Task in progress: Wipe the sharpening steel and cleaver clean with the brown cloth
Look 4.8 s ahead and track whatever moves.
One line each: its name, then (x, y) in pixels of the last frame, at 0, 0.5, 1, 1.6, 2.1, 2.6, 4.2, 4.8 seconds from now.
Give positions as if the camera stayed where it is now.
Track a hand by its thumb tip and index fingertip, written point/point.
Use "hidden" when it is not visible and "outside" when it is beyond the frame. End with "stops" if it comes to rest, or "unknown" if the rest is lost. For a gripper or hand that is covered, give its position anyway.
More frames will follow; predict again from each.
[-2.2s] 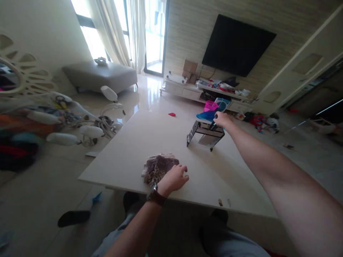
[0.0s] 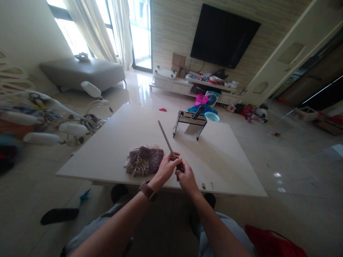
black-handled sharpening steel: (169, 146) (186, 146) (187, 147) (174, 152) (164, 154) (166, 151) (157, 155) (165, 151)
brown patterned cloth: (144, 161) (144, 161) (149, 156) (157, 148) (155, 148) (152, 148) (144, 144) (166, 154)
left hand: (181, 159)/(179, 156) (142, 157)/(136, 152) unknown
right hand: (176, 170)/(176, 164) (188, 162)/(188, 162) (189, 161)/(189, 162) (178, 165)/(179, 167) (170, 169)/(171, 171) (171, 168)/(171, 170) (170, 173)/(170, 174) (173, 171)/(171, 173)

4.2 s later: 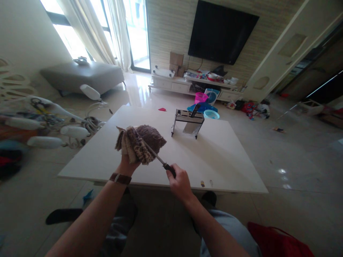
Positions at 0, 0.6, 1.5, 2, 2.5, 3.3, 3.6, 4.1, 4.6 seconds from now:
black-handled sharpening steel: (154, 153) (162, 150) (162, 153) (162, 155) (163, 149) (168, 157) (172, 156) (170, 159) (167, 153)
brown patterned cloth: (141, 143) (164, 153) (164, 157) (152, 149) (149, 147) (146, 144) (156, 145) (138, 143) (151, 146)
left hand: (131, 133)/(144, 131) (163, 147)/(161, 139) (166, 155)/(165, 145) (155, 146)/(153, 135) unknown
right hand: (167, 171)/(167, 173) (170, 169)/(168, 171) (173, 168)/(173, 166) (174, 166)/(173, 166) (175, 163)/(176, 167) (180, 168)/(181, 169) (185, 167)/(185, 167) (182, 168)/(185, 170) (176, 162)/(178, 167)

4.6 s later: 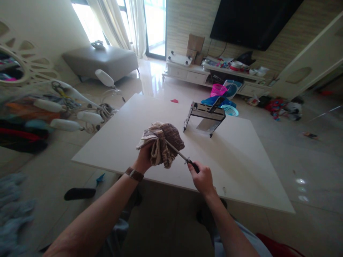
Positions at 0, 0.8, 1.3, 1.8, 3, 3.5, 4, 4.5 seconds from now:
black-handled sharpening steel: (178, 152) (180, 152) (178, 155) (180, 155) (172, 145) (224, 130) (163, 151) (182, 146)
brown patterned cloth: (161, 143) (154, 138) (161, 142) (153, 139) (175, 150) (186, 156) (183, 153) (169, 145)
left hand: (157, 138)/(160, 134) (139, 130)/(150, 125) (140, 132)/(155, 125) (134, 128)/(153, 123) (160, 139)/(176, 137) (169, 148)/(183, 148) (171, 149)/(180, 150) (155, 137)/(168, 134)
right hand: (188, 164)/(189, 169) (191, 165)/(193, 170) (188, 168)/(189, 171) (190, 167)/(192, 176) (179, 167)/(178, 166) (202, 155)/(197, 156) (176, 170)/(175, 162) (185, 164)/(184, 163)

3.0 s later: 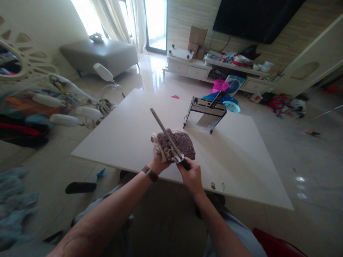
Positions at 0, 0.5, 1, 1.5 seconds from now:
black-handled sharpening steel: (170, 140) (224, 125) (161, 146) (181, 141)
brown patterned cloth: (174, 146) (185, 151) (182, 148) (168, 140)
left hand: (158, 134)/(175, 132) (168, 143)/(182, 144) (170, 144)/(179, 145) (154, 132)/(167, 128)
right hand: (177, 162)/(177, 161) (201, 150)/(196, 152) (174, 165)/(173, 157) (184, 160)/(183, 159)

